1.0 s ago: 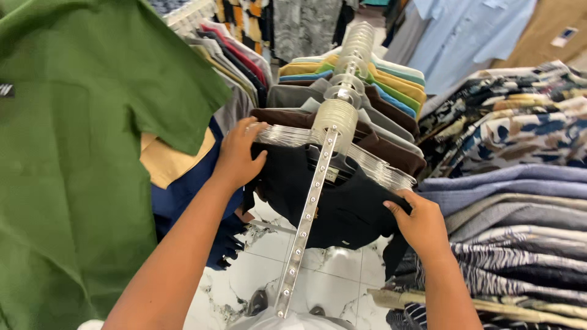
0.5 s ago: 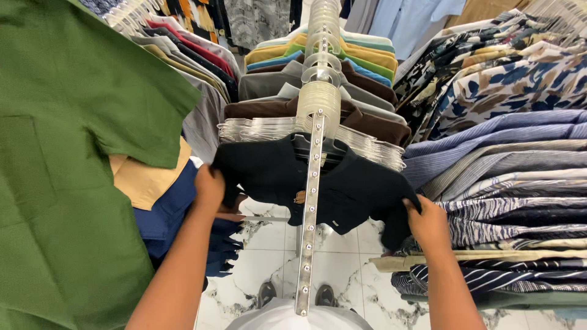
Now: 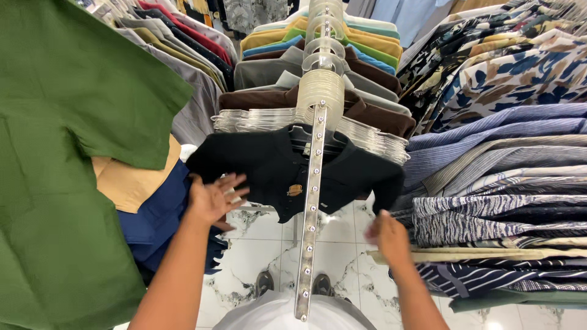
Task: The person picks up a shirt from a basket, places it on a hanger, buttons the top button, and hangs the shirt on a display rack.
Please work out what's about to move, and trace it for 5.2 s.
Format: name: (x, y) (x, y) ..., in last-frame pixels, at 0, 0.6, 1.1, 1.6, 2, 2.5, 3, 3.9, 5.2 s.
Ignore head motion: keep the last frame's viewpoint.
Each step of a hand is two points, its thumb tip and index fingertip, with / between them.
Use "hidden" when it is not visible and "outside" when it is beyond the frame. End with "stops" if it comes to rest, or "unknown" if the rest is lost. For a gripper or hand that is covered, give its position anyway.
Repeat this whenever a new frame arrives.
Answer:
black shirt on a clear hanger: (301, 179) (309, 179) (304, 176) (311, 183) (316, 181) (306, 181) (311, 183) (309, 186) (305, 181)
left hand: (191, 171)/(231, 176) (258, 194)/(255, 199) (256, 191)/(253, 193) (271, 187)/(268, 184) (306, 189)/(280, 172) (279, 194)/(281, 186) (260, 182)/(259, 180) (212, 174)/(213, 171) (198, 162)/(202, 165)
right hand: (386, 212)/(371, 230) (353, 218)/(352, 217) (355, 211)/(353, 207) (371, 202)/(371, 185) (350, 203)/(334, 185) (349, 203)/(342, 202) (375, 186)/(374, 177) (397, 187)/(395, 185) (400, 189)/(415, 172)

